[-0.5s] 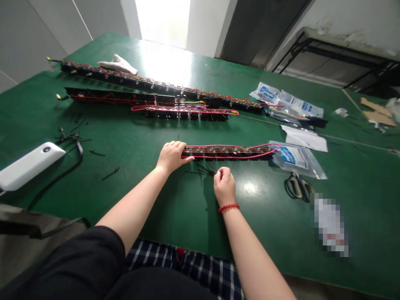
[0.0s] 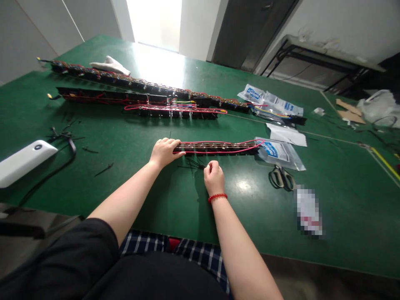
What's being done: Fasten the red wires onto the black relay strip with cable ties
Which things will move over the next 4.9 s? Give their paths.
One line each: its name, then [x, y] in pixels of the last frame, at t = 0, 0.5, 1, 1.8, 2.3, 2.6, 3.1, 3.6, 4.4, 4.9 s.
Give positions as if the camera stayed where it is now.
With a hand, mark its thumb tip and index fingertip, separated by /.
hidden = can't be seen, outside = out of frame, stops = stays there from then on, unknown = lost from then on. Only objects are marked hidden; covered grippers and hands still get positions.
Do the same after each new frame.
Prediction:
black relay strip with red wires: [209, 148] [205, 152] [200, 157] [202, 157] [200, 157] [198, 157] [199, 155] [197, 158] [198, 156] [208, 172]
black cable tie: hidden hidden hidden hidden hidden hidden hidden hidden [191, 188] [217, 194]
left hand: [183, 153]/[180, 143] [179, 162]/[174, 153] [171, 175]/[168, 164] [170, 175]/[169, 164] [171, 173]/[168, 164] [170, 173]/[168, 163] [172, 173]/[169, 159] [170, 173]/[168, 162] [171, 168]/[169, 157] [173, 172]/[177, 161]
right hand: [208, 167]/[207, 168] [211, 168]/[210, 170] [212, 167]/[210, 168] [208, 168]/[206, 169] [197, 178]/[195, 179] [197, 176]/[195, 177] [195, 178]/[192, 178] [199, 180]/[196, 180] [203, 193]/[200, 193] [230, 197]/[227, 194]

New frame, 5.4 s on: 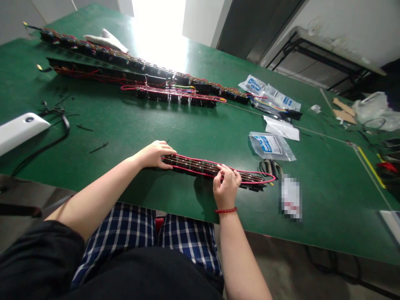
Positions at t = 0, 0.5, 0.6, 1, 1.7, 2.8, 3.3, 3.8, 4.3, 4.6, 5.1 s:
left hand: [172, 166]/[177, 156] [168, 170]/[169, 155] [167, 170]/[166, 154] [168, 172]/[169, 157] [168, 172]/[168, 158] [164, 172]/[163, 161] [180, 187]/[180, 186] [179, 187]/[179, 187] [180, 187]/[180, 187] [181, 189]/[181, 187] [178, 185]/[179, 185]
right hand: [219, 174]/[216, 169] [219, 173]/[216, 172] [219, 173]/[216, 172] [218, 172]/[217, 172] [219, 170]/[217, 169] [191, 183]/[189, 183] [188, 184]/[186, 185] [187, 186]/[184, 181] [186, 187]/[185, 185] [191, 186]/[191, 185] [198, 181]/[199, 181]

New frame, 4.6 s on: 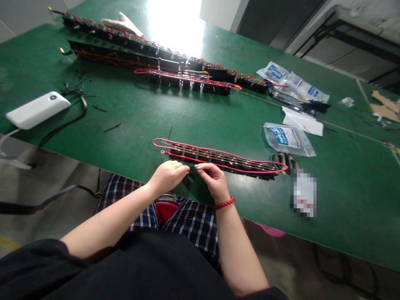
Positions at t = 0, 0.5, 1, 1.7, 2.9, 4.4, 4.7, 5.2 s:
black cable tie: [193, 168] [198, 167] [198, 166] [199, 166] [190, 146] [188, 153] stops
left hand: [188, 172]/[188, 171] [185, 169]/[186, 169] [178, 153]/[180, 147] [182, 153]/[185, 143] stops
right hand: [198, 170]/[198, 169] [206, 165]/[206, 166] [206, 164]/[208, 165] [206, 164]/[208, 166] [195, 146]/[193, 146] [191, 157]/[190, 159] [191, 156]/[191, 159] [189, 158]/[191, 163]

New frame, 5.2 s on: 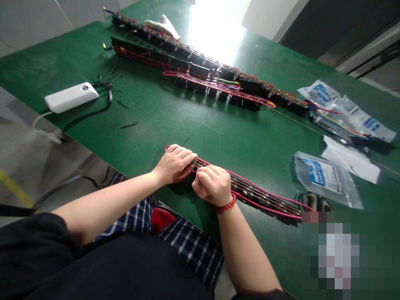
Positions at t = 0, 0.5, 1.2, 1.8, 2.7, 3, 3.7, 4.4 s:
black cable tie: [195, 170] [195, 169] [198, 165] [199, 162] [199, 160] stops
left hand: [193, 165]/[197, 157] [193, 165]/[197, 157] [193, 166]/[197, 157] [201, 154]/[201, 154] [198, 156]/[201, 154] stops
right hand: [197, 176]/[197, 182] [197, 175]/[197, 180] [201, 168]/[199, 174] [201, 168]/[200, 174] [200, 168]/[199, 174] [201, 165]/[199, 167] [203, 162]/[201, 160] [203, 161]/[200, 161]

